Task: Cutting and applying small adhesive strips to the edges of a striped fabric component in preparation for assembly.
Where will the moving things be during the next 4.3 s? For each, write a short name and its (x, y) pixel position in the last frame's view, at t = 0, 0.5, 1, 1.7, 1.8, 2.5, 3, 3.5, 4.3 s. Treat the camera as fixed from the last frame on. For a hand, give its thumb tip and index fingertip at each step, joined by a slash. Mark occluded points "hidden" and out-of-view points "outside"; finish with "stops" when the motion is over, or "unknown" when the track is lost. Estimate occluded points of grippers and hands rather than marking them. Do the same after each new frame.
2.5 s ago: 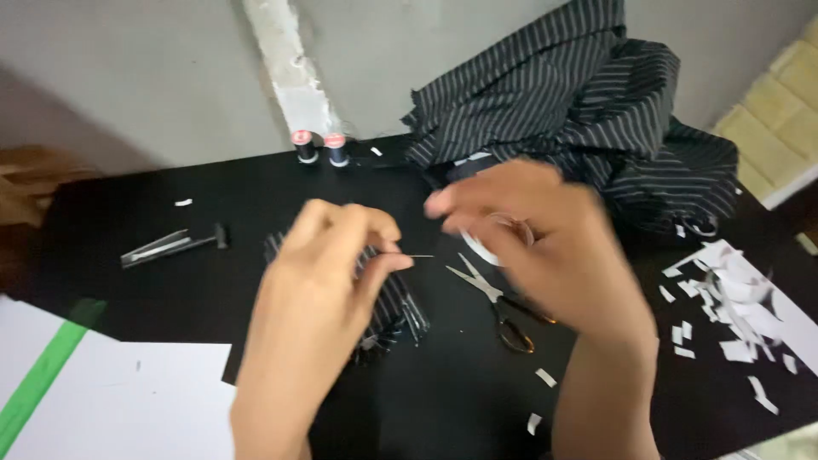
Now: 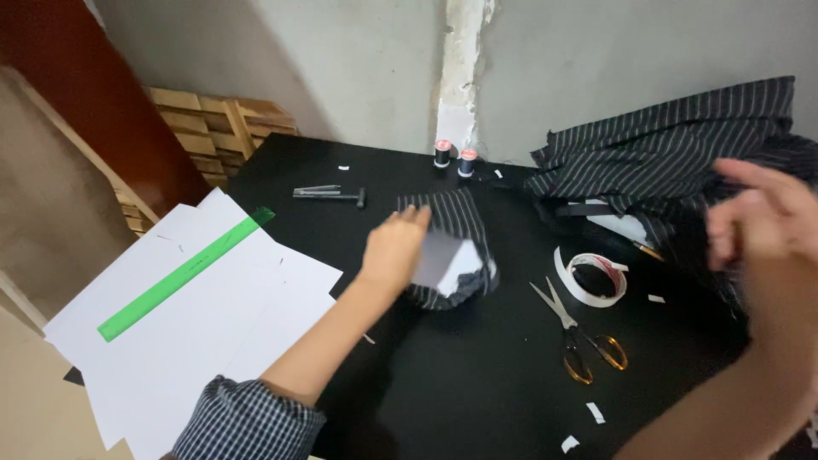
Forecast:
striped fabric pouch: (445, 249) (368, 171) (399, 208) (432, 241) (417, 250) (452, 351) (459, 396) (468, 403) (468, 390)
left hand: (406, 239)/(422, 215) (368, 225)/(363, 215) (387, 264)/(389, 247) (435, 318)/(429, 306) (447, 331)/(440, 317) (442, 335)/(466, 222) (433, 320)/(467, 243) (427, 312)/(475, 253) (437, 338)/(491, 317)

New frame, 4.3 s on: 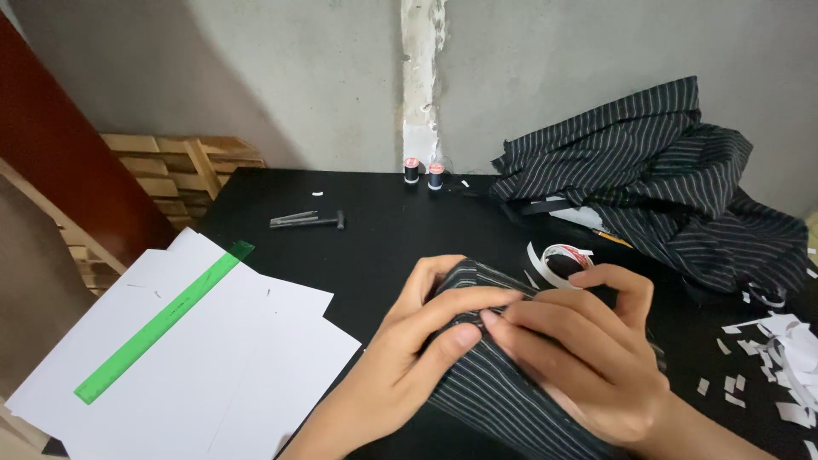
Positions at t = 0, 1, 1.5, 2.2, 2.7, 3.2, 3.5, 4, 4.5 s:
striped fabric pouch: (505, 364) (530, 342) (533, 350) (469, 223) (474, 219) (479, 222) (483, 221) (485, 227) (486, 242)
left hand: (472, 321)/(512, 297) (462, 347)/(504, 278) (449, 319)/(494, 292) (377, 194)/(409, 190) (385, 201)/(413, 199) (388, 204)/(416, 202) (394, 206)/(421, 206) (418, 215)/(423, 209) (415, 215)/(422, 213)
right hand: (500, 330)/(491, 328) (522, 368)/(500, 356) (499, 344)/(471, 332) (537, 234)/(530, 202) (526, 200)/(524, 204) (530, 202)/(526, 200) (532, 196)/(529, 203) (530, 197)/(527, 203) (525, 208)/(529, 202)

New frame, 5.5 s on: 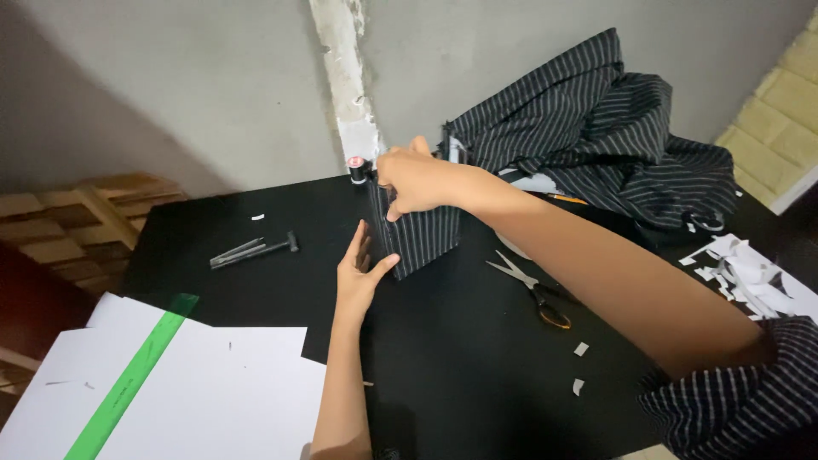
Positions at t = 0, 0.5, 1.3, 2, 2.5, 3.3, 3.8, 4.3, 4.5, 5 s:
striped fabric pouch: (419, 224) (405, 221) (397, 214) (383, 229) stops
orange-handled scissors: (534, 286) (534, 286) (534, 286) (544, 286) (633, 300) (572, 304) (519, 293) (514, 289) stops
roll of white tape: (511, 247) (511, 247) (511, 247) (511, 247) (544, 237) (548, 240) (530, 245) (520, 244) (522, 244) (509, 232)
left hand: (400, 257)/(362, 223) (405, 258)/(375, 231) (389, 250)/(365, 233) (414, 238)/(413, 213) (497, 239)/(502, 232) (513, 248)/(508, 245) (484, 248)/(485, 250) (470, 247)/(470, 249) stops
right hand: (388, 219)/(401, 199) (393, 218)/(407, 194) (400, 161)/(404, 157) (559, 323)/(575, 298) (639, 328)/(631, 315) (572, 294)/(565, 358) (518, 287)/(504, 335) (506, 291)/(513, 335) (504, 294)/(516, 334) (537, 278)/(514, 334)

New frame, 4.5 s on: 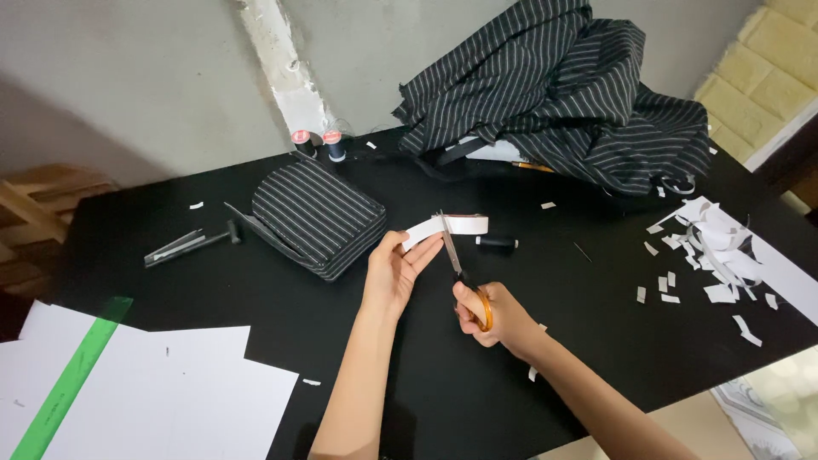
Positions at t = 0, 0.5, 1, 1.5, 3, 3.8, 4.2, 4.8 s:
striped fabric pouch: (314, 217) (314, 217) (314, 217) (304, 220) (409, 326) (431, 305) (411, 296) (390, 302)
orange-handled scissors: (460, 275) (463, 271) (493, 282) (361, 211) (429, 218) stops
roll of white tape: (465, 225) (453, 208) stops
white tape strip: hidden (425, 236) (400, 235) (222, 242) (336, 204) (332, 208) (309, 211) (289, 211)
left hand: (410, 231)/(410, 233) (414, 233)/(415, 234) (374, 233)/(379, 231) (244, 247)/(222, 245) (365, 269)/(348, 210) (368, 256)/(347, 212) (341, 255)/(330, 215) (329, 250)/(306, 216)
right hand: (452, 278)/(465, 319) (484, 260)/(462, 320) (487, 281)/(503, 335) (338, 233)/(361, 205) (409, 224)/(411, 214) (380, 244)/(385, 251) (385, 230)/(397, 235) (458, 193)/(458, 191)

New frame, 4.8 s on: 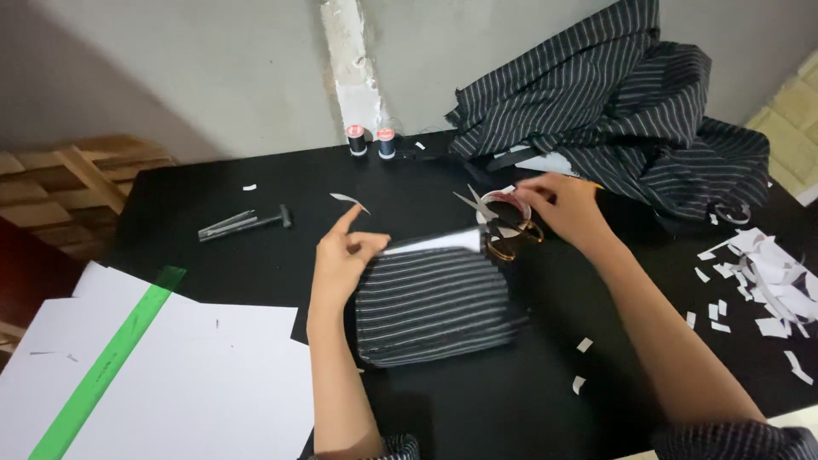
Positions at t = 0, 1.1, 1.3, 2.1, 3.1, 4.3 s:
orange-handled scissors: (496, 221) (472, 253) (474, 250) (473, 256) (475, 255) (528, 219)
white tape strip: (349, 201) (426, 206) (432, 210) (429, 211) (424, 212) (351, 174)
small white tape piece: hidden hidden hidden hidden (456, 201) (405, 198)
left hand: (383, 242)/(363, 207) (424, 211)/(415, 216) (430, 215)/(419, 217) (429, 216)/(416, 220) (429, 215)/(416, 220) (353, 208)/(348, 180)
right hand: (514, 199)/(513, 197) (457, 281)/(465, 299) (457, 281)/(475, 298) (456, 286)/(494, 299) (461, 281)/(493, 301) (512, 248)/(547, 227)

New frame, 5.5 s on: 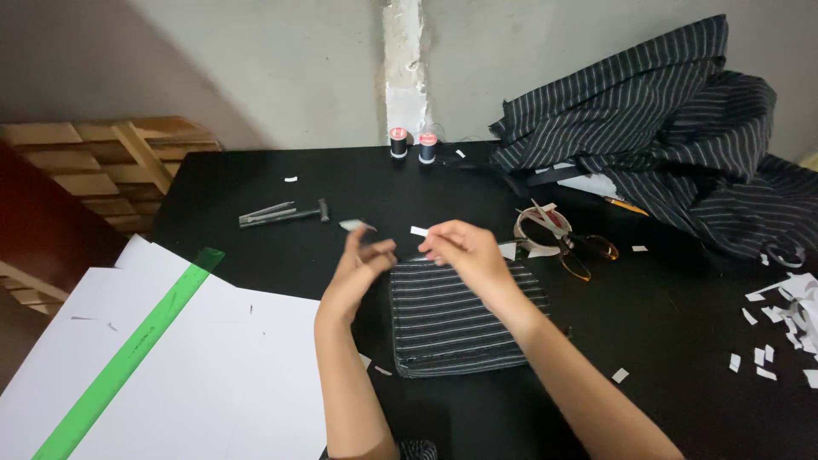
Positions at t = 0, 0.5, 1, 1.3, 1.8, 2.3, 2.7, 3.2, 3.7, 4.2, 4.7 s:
striped fabric pouch: (463, 317) (462, 318) (461, 319) (461, 319) (461, 319) (463, 316) (471, 310) (470, 301) (476, 296) (488, 291) (488, 291)
orange-handled scissors: (562, 238) (562, 238) (562, 238) (562, 238) (562, 238) (562, 238) (562, 238) (575, 239) (579, 237) (629, 213) (525, 276)
white tape strip: (357, 225) (376, 239) (376, 238) (378, 238) (387, 231) (388, 224) (388, 217) (376, 213) (374, 203) (433, 207) (475, 221)
small white tape piece: (419, 231) (408, 264) (405, 263) (407, 263) (412, 262) (417, 261) hidden hidden hidden hidden hidden
left hand: (390, 264)/(364, 226) (401, 282)/(383, 240) (404, 281)/(384, 241) (411, 270)/(384, 242) (407, 260)/(391, 235) (410, 270)/(396, 231) (415, 259)/(395, 225) (412, 255)/(382, 218) (425, 250)/(400, 224) (414, 218)/(421, 213) (471, 228)/(461, 228)
right hand: (430, 242)/(426, 233) (418, 267)/(414, 262) (413, 268)/(411, 264) (415, 267)/(412, 263) (417, 263)/(417, 260) (424, 261)/(430, 260) (493, 219)/(494, 225) (571, 266)/(596, 248) (572, 255)/(596, 239) (624, 209)/(594, 264) (497, 301)/(512, 309)

